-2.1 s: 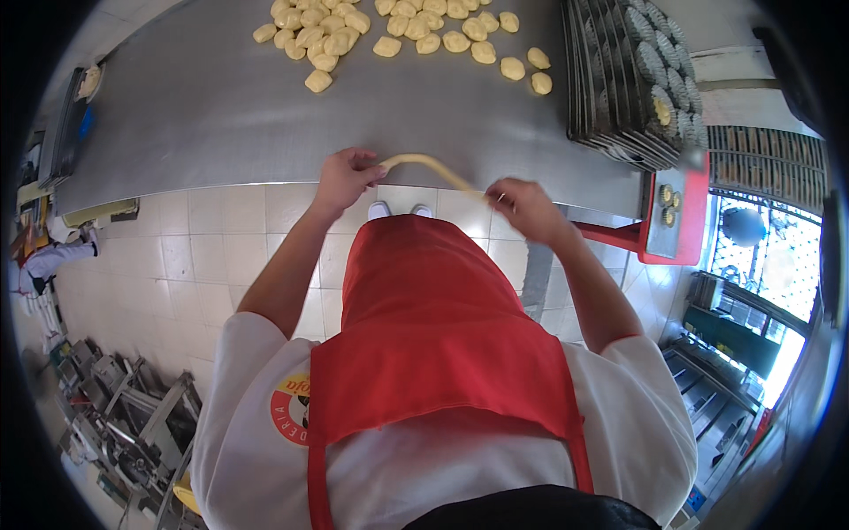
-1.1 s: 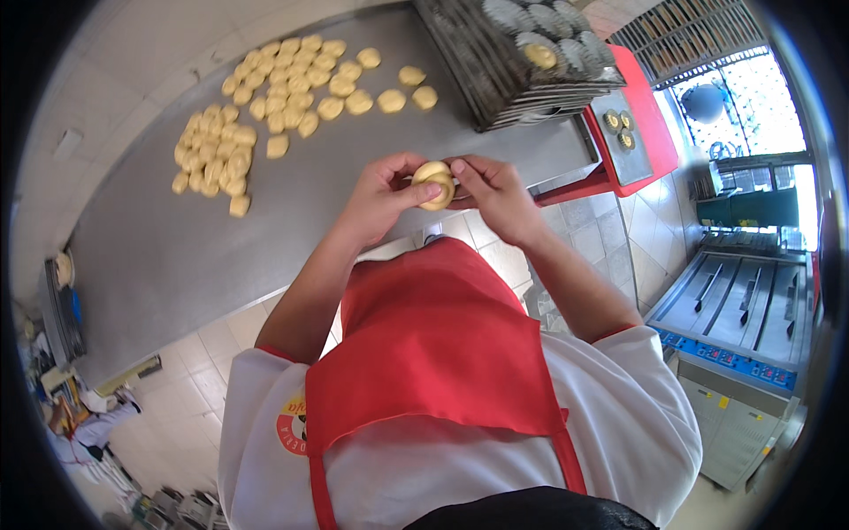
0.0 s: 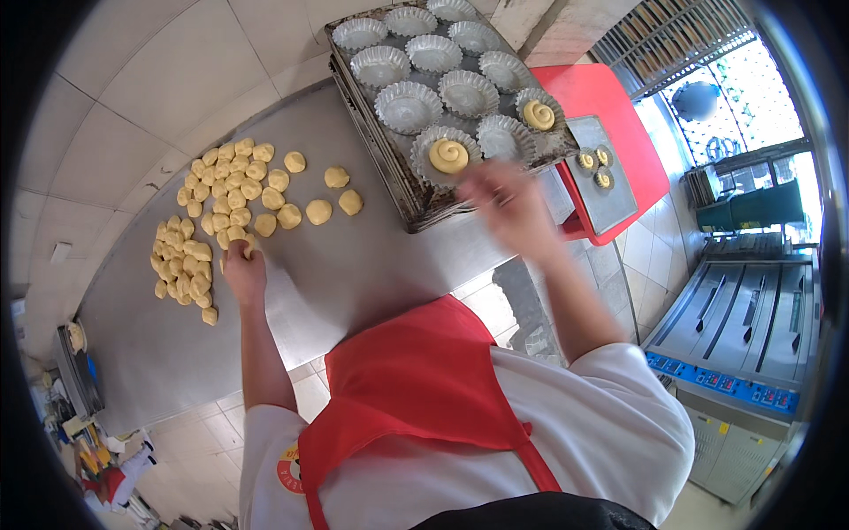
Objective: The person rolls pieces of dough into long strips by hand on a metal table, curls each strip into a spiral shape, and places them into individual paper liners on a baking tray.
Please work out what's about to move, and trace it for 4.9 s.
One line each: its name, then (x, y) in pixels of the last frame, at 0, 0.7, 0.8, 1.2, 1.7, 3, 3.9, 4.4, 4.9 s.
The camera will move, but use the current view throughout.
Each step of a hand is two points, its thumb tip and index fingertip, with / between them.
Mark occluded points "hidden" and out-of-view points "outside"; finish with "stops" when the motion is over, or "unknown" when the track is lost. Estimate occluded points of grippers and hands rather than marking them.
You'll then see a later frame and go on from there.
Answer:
yellow dough piece: (247, 248) (336, 314) (335, 315) (328, 321) (334, 307) (334, 369) (428, 215) (500, 143) (503, 138)
yellow dough piece: (229, 263) (229, 263) (229, 263) (229, 263) (229, 263) (229, 263) (229, 263) (229, 263) (312, 324)
left hand: (252, 253)/(245, 244) (272, 356)/(260, 341) (264, 356)/(251, 342) (357, 336)/(334, 297) (329, 336)/(316, 301) (324, 371)/(323, 345) (342, 236)/(344, 210) (236, 268)/(216, 255) (305, 327)/(295, 319)
right hand: (467, 192)/(460, 179) (323, 340)/(318, 301) (289, 283)/(292, 238) (332, 334)/(332, 295) (348, 311)/(337, 279) (319, 357)/(317, 341) (438, 216)/(446, 191) (498, 146)/(502, 128) (325, 324)/(322, 310)

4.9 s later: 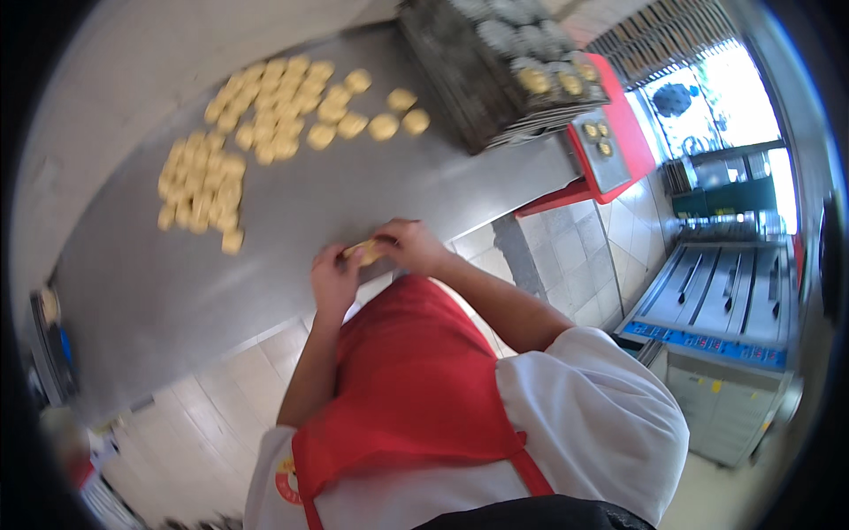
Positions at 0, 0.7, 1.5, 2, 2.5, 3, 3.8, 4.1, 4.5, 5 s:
yellow dough piece: (365, 250) (385, 246) (365, 200) (373, 231) (371, 252) (360, 231) (398, 289) (438, 175) (502, 44) (506, 45)
yellow dough piece: (232, 241) (232, 241) (232, 241) (232, 241) (232, 241) (232, 241) (232, 241) (232, 241) (232, 241) (282, 217)
left hand: (354, 255)/(339, 249) (339, 308)/(322, 287) (350, 163)/(312, 146) (356, 228)/(324, 204) (357, 300)/(345, 270) (333, 275)/(331, 266) (386, 284)/(391, 258) (421, 162)/(422, 139) (260, 190)/(231, 190) (280, 224)/(272, 213)
right hand: (380, 249)/(375, 235) (373, 293)/(381, 240) (364, 171)/(374, 133) (385, 240)/(387, 199) (419, 255)/(401, 229) (416, 247)/(411, 245) (415, 252)/(412, 237) (449, 173)/(444, 154) (512, 37)/(502, 31) (378, 192)/(372, 171)

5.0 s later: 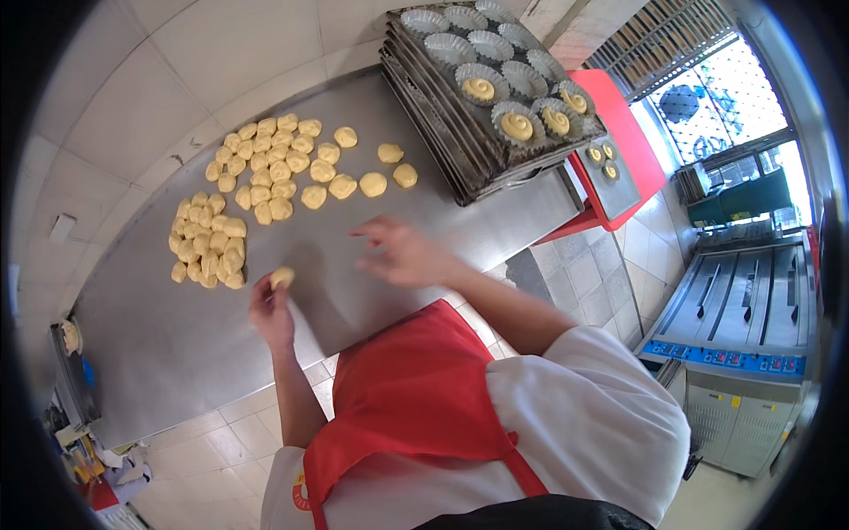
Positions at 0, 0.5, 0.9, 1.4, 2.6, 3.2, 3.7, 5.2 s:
yellow dough piece: (281, 277) (369, 315) (351, 270) (350, 241) (334, 266) (331, 263) (348, 309) (461, 180)
left hand: (279, 284)/(271, 273) (309, 330)/(297, 313) (298, 331)/(281, 317) (303, 334)/(286, 314) (325, 239)/(298, 217) (301, 236)/(272, 214) (302, 344)/(301, 330) (454, 168)/(457, 158)
right hand: (358, 261)/(352, 239) (364, 348)/(360, 309) (335, 296)/(340, 244) (314, 236)/(328, 191) (339, 245)/(331, 212) (341, 234)/(343, 199) (404, 294)/(401, 286) (474, 166)/(468, 162)

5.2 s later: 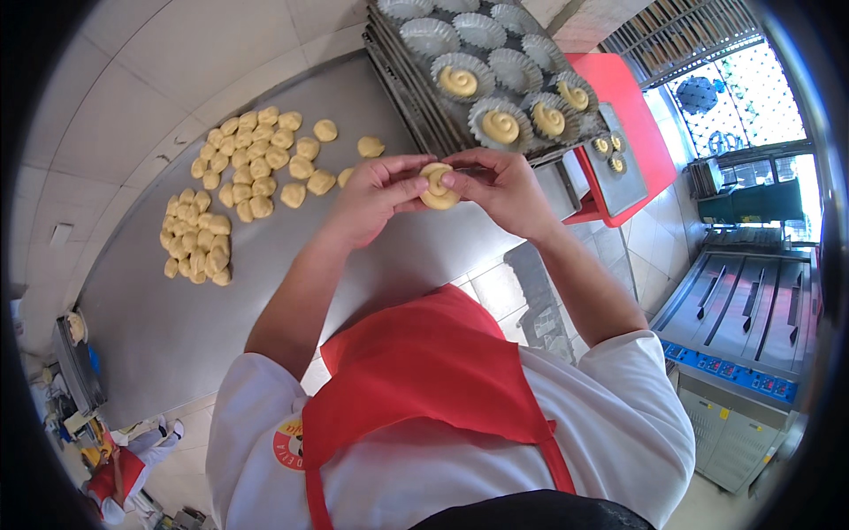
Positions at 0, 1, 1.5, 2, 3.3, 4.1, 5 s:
yellow dough piece: (439, 185) (514, 73) stops
yellow dough piece: (321, 183) (315, 218) (339, 306) (342, 311) (346, 304) (330, 325) (341, 346)
left hand: (426, 176)/(435, 160) (320, 213)/(314, 199) (276, 323)/(257, 309) (376, 357)/(372, 318) (347, 321)/(321, 298) (308, 336)/(303, 324) (327, 329)/(338, 316)
right hand: (449, 174)/(447, 167) (336, 237)/(336, 209) (335, 321)/(333, 284) (346, 335)/(343, 296) (388, 307)/(377, 275) (400, 340)/(399, 337) (357, 325)/(356, 310)

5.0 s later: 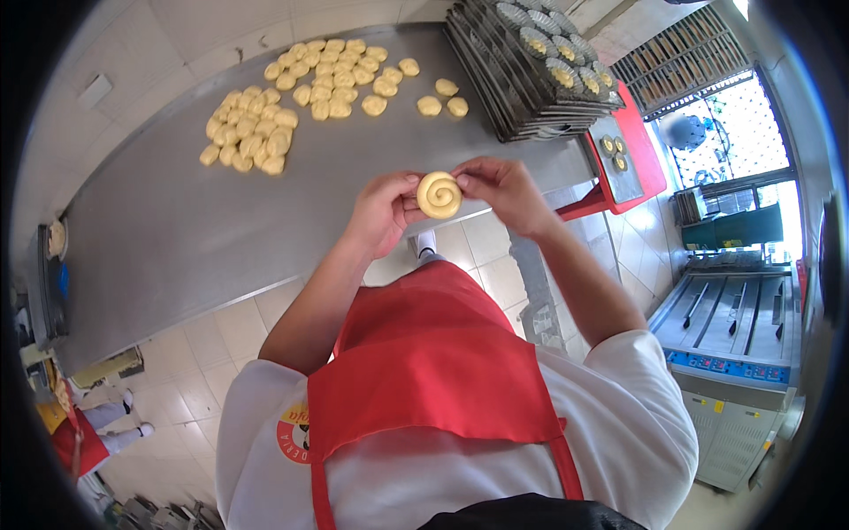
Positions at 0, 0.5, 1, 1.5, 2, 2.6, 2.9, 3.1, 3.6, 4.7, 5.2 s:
yellow dough piece: (439, 195) (547, 15) (536, 23) stops
yellow dough piece: (428, 105) (429, 107) (420, 118) (411, 181) (405, 146) (394, 142) (416, 228) (398, 200) (400, 218) (400, 210) (395, 209)
left hand: (423, 182)/(432, 175) (448, 103)/(444, 83) (434, 124)/(427, 106) (405, 184)/(392, 173) (349, 218)/(330, 198) (350, 219)/(331, 199) (453, 224)/(433, 185) (409, 158)/(377, 135) (386, 207)/(365, 178) (366, 237)/(354, 211) (348, 235)/(347, 231)
right hand: (458, 176)/(449, 174) (553, 13)/(550, 9) (538, 42)/(530, 33) (421, 187)/(416, 173) (381, 137)/(400, 101) (373, 123)/(389, 90) (409, 251)/(406, 215) (397, 181)/(404, 144) (408, 211)/(407, 178) (440, 210)/(431, 187) (430, 169)/(434, 168)

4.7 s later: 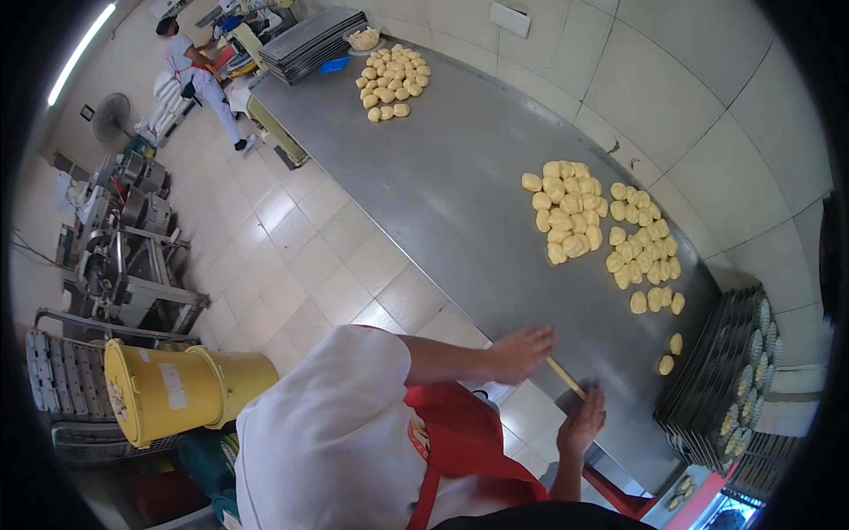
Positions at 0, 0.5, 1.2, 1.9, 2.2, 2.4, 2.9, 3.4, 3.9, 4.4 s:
yellow dough piece: (564, 376) (569, 378) (563, 424) (731, 411) (753, 408) (745, 411) hidden hidden hidden hidden
yellow dough piece: (666, 364) (666, 364) (666, 364) (666, 364) (666, 364) (657, 364) (640, 389) (575, 367) (573, 391) (585, 368)
left hand: (534, 364)/(550, 342) (530, 350)/(531, 346) (559, 415)/(569, 401) (733, 391)/(736, 384) (675, 359)/(688, 341) (644, 369)/(660, 356) (633, 399)/(648, 384) (557, 345)/(565, 319) (557, 333)/(560, 308) (557, 356)/(571, 332)
right hand: (578, 407)/(593, 389) (617, 394)/(619, 396) (604, 429)/(612, 418) (737, 421)/(735, 413) (757, 409)/(757, 402) (751, 415)/(754, 408) (636, 397)/(649, 383) (567, 364)/(597, 347) (552, 396)/(584, 374) (563, 368)/(591, 351)

